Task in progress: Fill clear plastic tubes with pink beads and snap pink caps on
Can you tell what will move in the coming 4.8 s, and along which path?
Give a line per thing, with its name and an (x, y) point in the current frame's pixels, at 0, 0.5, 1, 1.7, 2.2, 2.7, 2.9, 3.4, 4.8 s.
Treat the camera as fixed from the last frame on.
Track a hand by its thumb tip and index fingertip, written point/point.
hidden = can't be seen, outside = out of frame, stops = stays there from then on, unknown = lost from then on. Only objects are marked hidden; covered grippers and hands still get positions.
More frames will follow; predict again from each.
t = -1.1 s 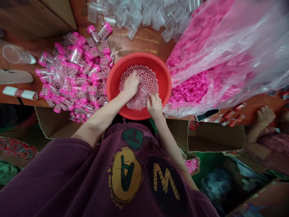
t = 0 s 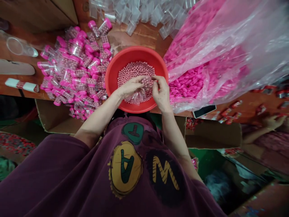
clear plastic tube: (147, 81) (142, 86) (145, 85) (150, 82) (150, 83) (147, 86) (147, 87) (147, 89) hidden
pink cap: hidden hidden hidden (175, 90) (160, 80) (152, 82) (151, 84) (152, 85) hidden
left hand: (144, 86)/(152, 79) (145, 81)/(146, 83) unknown
right hand: (154, 82)/(149, 78) (175, 95)/(173, 93) (170, 98)/(168, 96) (173, 89)/(174, 89) (163, 84)/(161, 78) (154, 85)/(150, 81) (153, 88)/(148, 82) (159, 91)/(160, 80) (146, 88)/(146, 84)

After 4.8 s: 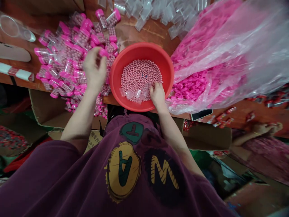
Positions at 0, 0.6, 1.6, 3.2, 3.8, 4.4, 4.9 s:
clear plastic tube: hidden (148, 83) (150, 83) (155, 81) (156, 81) (150, 81) (146, 84)
pink cap: hidden hidden hidden (174, 91) (162, 76) (155, 71) (152, 78)
right hand: (150, 87)/(150, 83) (148, 80)/(150, 79) (155, 91)/(155, 84) (172, 94)/(173, 90) (169, 83)/(164, 77) (155, 81)/(155, 69) (159, 86)/(156, 77)

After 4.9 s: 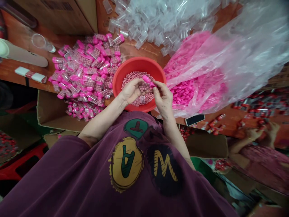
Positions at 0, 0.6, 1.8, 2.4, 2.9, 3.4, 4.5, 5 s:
clear plastic tube: (144, 87) (147, 86) (144, 89) (145, 94) (146, 94) (145, 94) (143, 97) (142, 99)
pink cap: (148, 81) (151, 78) (147, 82) (151, 87) (151, 87) (149, 89) (147, 93) (145, 95)
left hand: (144, 79)/(148, 80) (150, 86)/(150, 81) (149, 87)/(149, 86) (154, 93)/(151, 94) (149, 86)/(150, 88) (152, 93)/(152, 93) (148, 94)/(149, 95) (147, 95)/(147, 99)
right hand: (154, 88)/(151, 80) (156, 86)/(152, 81) (150, 86)/(148, 85) (155, 83)/(148, 81) (137, 100)/(146, 82) (141, 98)/(144, 84) (148, 93)/(145, 91) (145, 97)/(143, 93)

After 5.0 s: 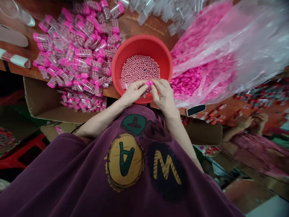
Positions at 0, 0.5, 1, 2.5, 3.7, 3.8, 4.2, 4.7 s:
clear plastic tube: hidden hidden hidden hidden (144, 83) (144, 83) (154, 85) (145, 83)
right hand: (151, 85)/(147, 80) (154, 85)/(151, 80) (151, 86)/(147, 82) (144, 86)/(146, 81) (145, 80)/(145, 78) (144, 80)/(144, 79) (154, 83)/(154, 79) (142, 86)/(140, 82)

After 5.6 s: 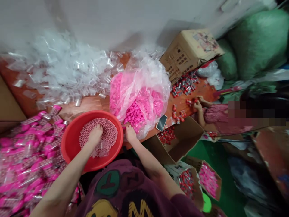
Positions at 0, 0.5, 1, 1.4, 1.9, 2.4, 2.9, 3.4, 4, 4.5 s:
clear plastic tube: hidden hidden (99, 130) (102, 136) (97, 137) (90, 139) (87, 141) (91, 143) (92, 142) (93, 142)
pink cap: hidden hidden (125, 125) (121, 123) (99, 132) (92, 136) (89, 137) (91, 139) (94, 137) (95, 134)
left hand: (97, 130)/(101, 129) (109, 127)/(111, 126) (105, 133)/(98, 128) (107, 138)/(105, 129) (97, 138)/(97, 133) (88, 142)/(89, 137) (86, 143)/(87, 138) (93, 142)/(91, 140) (91, 141)/(94, 136) (89, 144)/(94, 134)
right hand: (128, 131)/(125, 127) (125, 129)/(122, 127) (127, 126)/(126, 126) (123, 125)/(121, 120) (107, 133)/(100, 131) (100, 136)/(92, 134) (97, 138)/(90, 135) (91, 143)/(93, 137) (95, 140)/(91, 135) (96, 137)/(94, 131)

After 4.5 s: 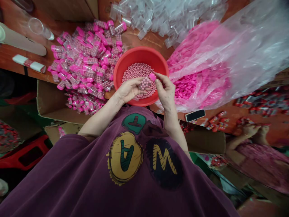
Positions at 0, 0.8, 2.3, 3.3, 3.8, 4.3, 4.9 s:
clear plastic tube: (146, 83) (144, 85) (148, 85) (153, 79) (166, 78) (172, 83) (166, 88)
pink cap: (153, 77) (150, 81) (152, 81) (159, 77) (175, 77) (182, 81) (175, 85)
left hand: (143, 81)/(149, 77) (143, 83)/(145, 81) (147, 81)/(148, 79) (161, 78)/(156, 75) (178, 79)/(173, 74) (189, 80)/(181, 77) (178, 88)/(169, 83)
right hand: (155, 79)/(153, 74) (153, 83)/(148, 79) (155, 85)/(152, 79) (162, 83)/(158, 75) (179, 84)/(176, 73) (188, 92)/(184, 78) (165, 94)/(172, 76)

